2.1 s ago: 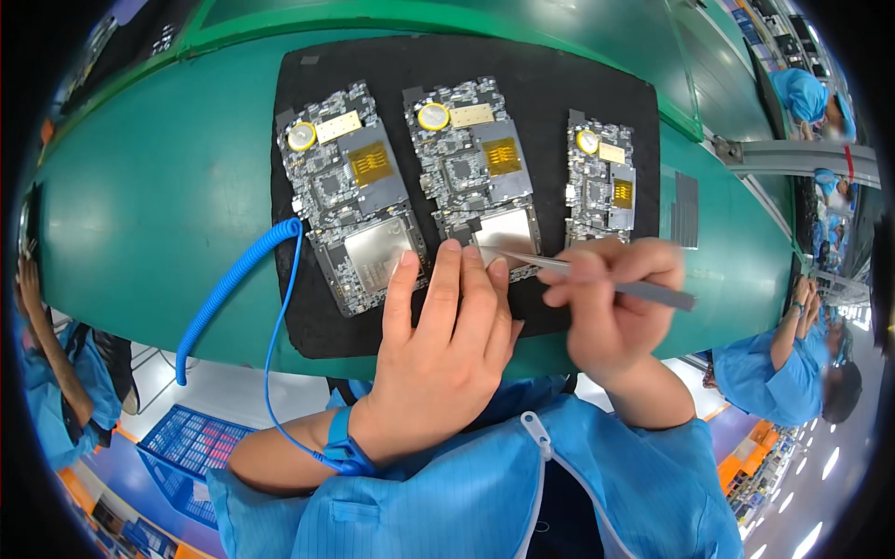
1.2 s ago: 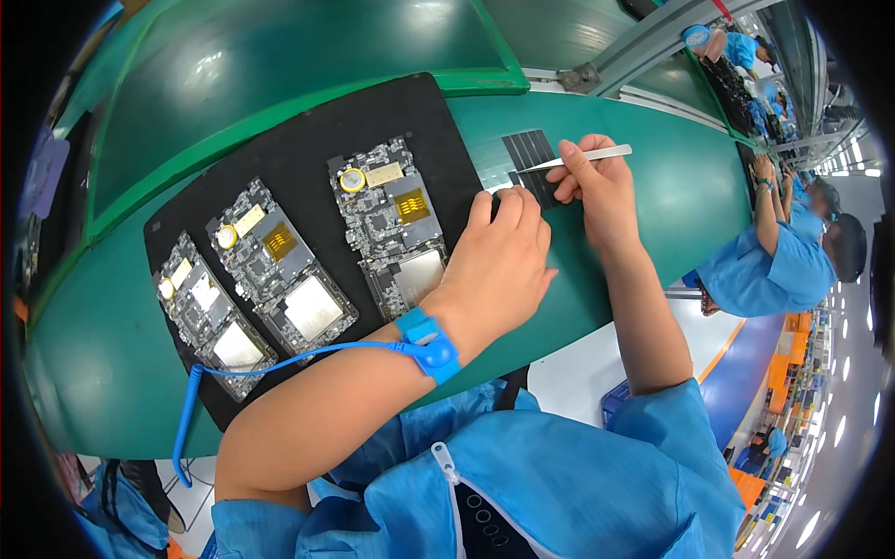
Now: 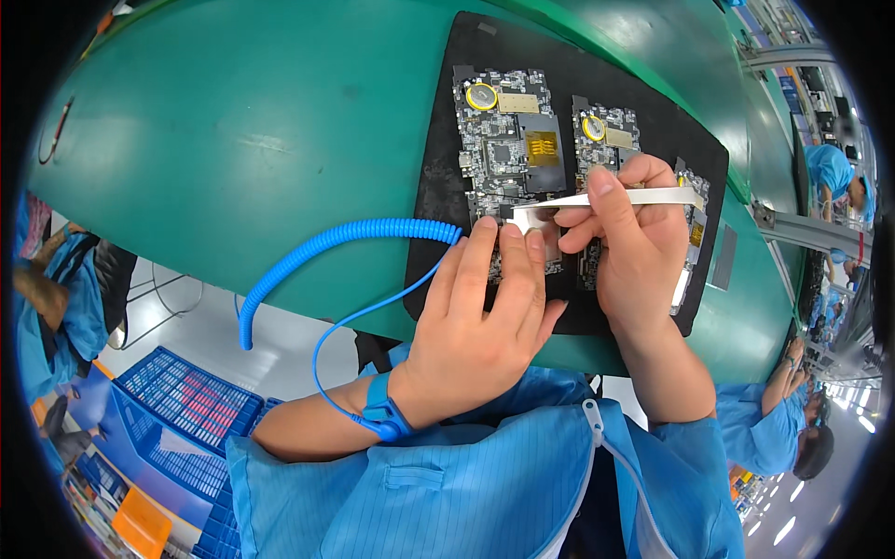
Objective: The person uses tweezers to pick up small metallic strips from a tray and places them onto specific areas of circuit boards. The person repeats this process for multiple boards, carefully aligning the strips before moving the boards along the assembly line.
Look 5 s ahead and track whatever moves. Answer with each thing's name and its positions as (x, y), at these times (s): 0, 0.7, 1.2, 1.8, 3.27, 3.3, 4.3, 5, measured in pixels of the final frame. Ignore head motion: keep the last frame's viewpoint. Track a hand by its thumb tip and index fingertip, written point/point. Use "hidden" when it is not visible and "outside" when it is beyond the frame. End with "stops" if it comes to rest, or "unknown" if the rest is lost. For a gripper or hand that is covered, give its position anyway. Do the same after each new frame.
metal tweezers: (610, 198) (609, 196) (614, 220) (599, 248) (726, 261) (723, 261) (796, 347) (735, 266)
black tray with three circuit boards: (587, 189) (587, 189) (587, 189) (587, 189) (602, 212) (604, 216) (754, 324) (754, 324)
clear sheet of dark strips: (722, 257) (722, 257) (722, 257) (722, 257) (722, 257) (722, 257) (705, 244) (698, 236)
left hand: (540, 304)/(533, 245) (538, 300)/(533, 245) (537, 296)/(536, 238) (531, 311)/(524, 252) (390, 194)/(384, 159) (382, 194)/(381, 162) (683, 322)/(713, 294) (680, 296)/(707, 265)
right hand: (603, 177)/(612, 174) (597, 175)/(607, 173) (595, 209)/(620, 195) (559, 237)/(589, 237) (718, 269)/(703, 257) (715, 265)/(699, 253) (798, 334)/(789, 332) (741, 253)/(731, 258)

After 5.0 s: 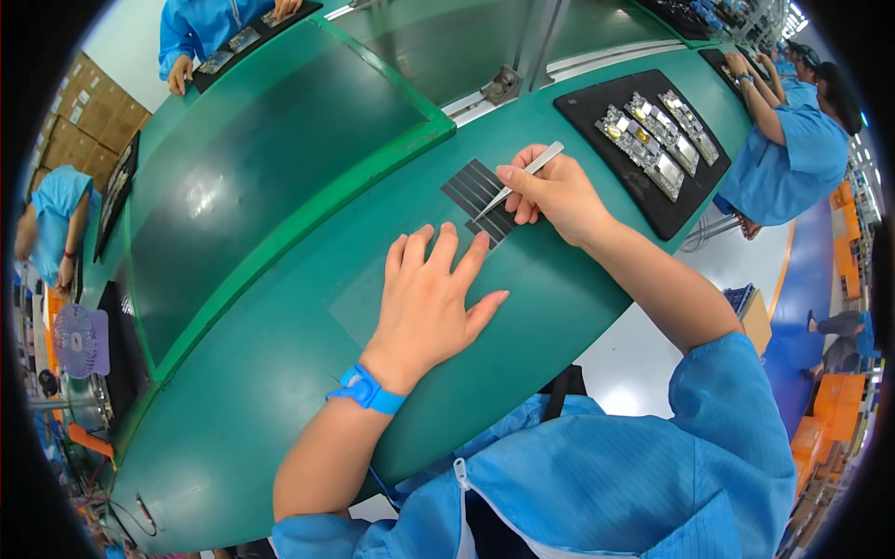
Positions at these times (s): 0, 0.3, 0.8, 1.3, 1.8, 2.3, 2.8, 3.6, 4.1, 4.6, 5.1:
metal tweezers: (520, 179) (520, 181) (532, 175) (624, 137) (685, 112) (621, 138) (528, 171) (444, 272) (448, 275) (447, 274) (440, 294)
black tray with three circuit boards: (650, 147) (650, 147) (650, 147) (657, 127) (701, 109) (686, 110) (686, 110) (686, 110) hidden hidden hidden
black tray with three circuit boards: (249, 39) (249, 39) (249, 39) (249, 39) (249, 39) (254, 132) (320, 332) (341, 333) stops
small dark strip: (471, 225) (468, 228) (463, 191) (522, 152) (573, 122) (613, 100) (457, 203) (381, 309) (382, 308) (377, 311) (371, 313)
left hand: (494, 293)/(481, 238) (493, 297)/(479, 238) (487, 293)/(479, 236) (468, 293)/(466, 243) (477, 285)/(469, 235) (246, 203)/(245, 202) (341, 452)/(337, 431) (418, 363)/(412, 328) (423, 366)/(415, 330) (417, 361)/(414, 328) (419, 370)/(409, 334)
right hand: (500, 169)/(512, 177) (500, 172)/(513, 180) (532, 164)/(529, 166) (624, 167)/(621, 157) (679, 116)/(685, 101) (618, 163)/(609, 148) (558, 151)/(535, 146) (436, 260)/(455, 251) (441, 263)/(461, 253) (436, 263)/(458, 254) (430, 296)/(448, 278)

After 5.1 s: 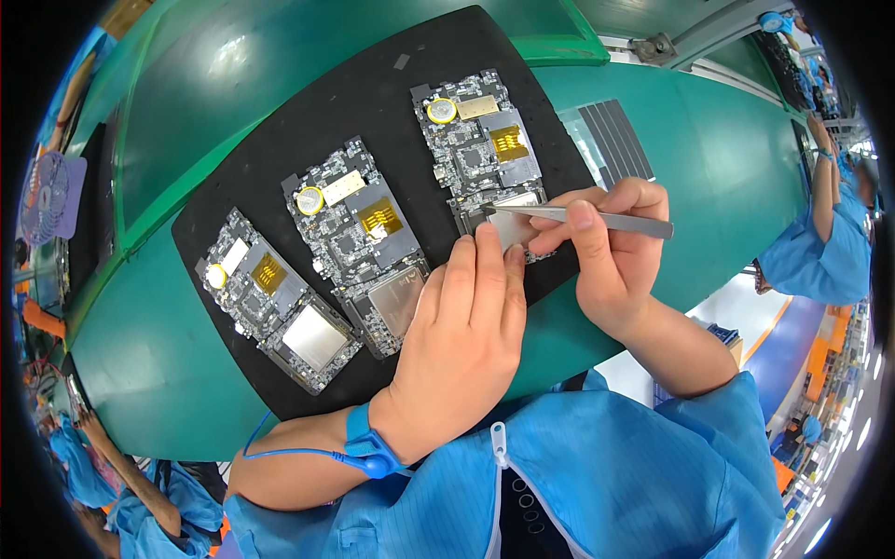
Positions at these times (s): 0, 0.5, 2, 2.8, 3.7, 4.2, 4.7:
metal tweezers: (585, 218) (569, 252) (680, 146) (456, 229) stops
left hand: (496, 304)/(506, 254) (498, 303)/(506, 255) (614, 283)/(621, 218) (441, 353)/(406, 307) (439, 350)/(402, 308) (419, 344)/(402, 316) (419, 344)/(403, 315)
right hand: (572, 215)/(601, 202) (542, 242)/(565, 239) (681, 128)/(678, 127) (431, 218)/(466, 200) stops

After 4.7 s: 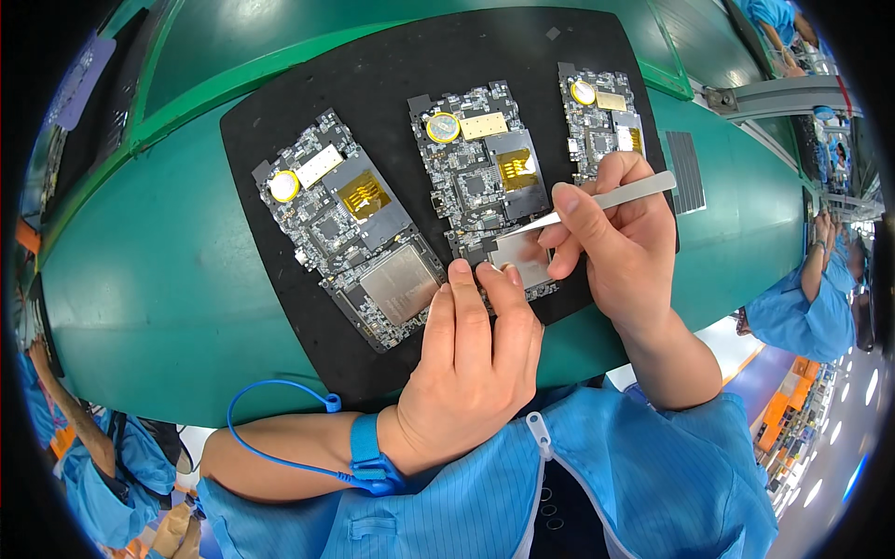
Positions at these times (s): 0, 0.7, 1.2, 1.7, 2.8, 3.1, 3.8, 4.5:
metal tweezers: (589, 207) (600, 261) (588, 292) (719, 188) (634, 183) (466, 196) (463, 197) (468, 207)
small dark strip: hidden hidden hidden hidden (538, 226) (382, 274) (386, 266) hidden
left hand: (507, 316)/(498, 282) (505, 360)/(502, 299) (507, 349)/(503, 292) (652, 306)/(670, 247) (548, 358)/(545, 288) (461, 349)/(410, 302) (453, 339)/(412, 297) (454, 339)/(413, 297)
right hand: (566, 192)/(593, 187) (550, 261)/(591, 250) (533, 284)/(572, 278) (722, 173)/(723, 181) (646, 152)/(651, 160) (435, 181)/(466, 165) (436, 183)/(468, 166) (430, 197)/(468, 177)

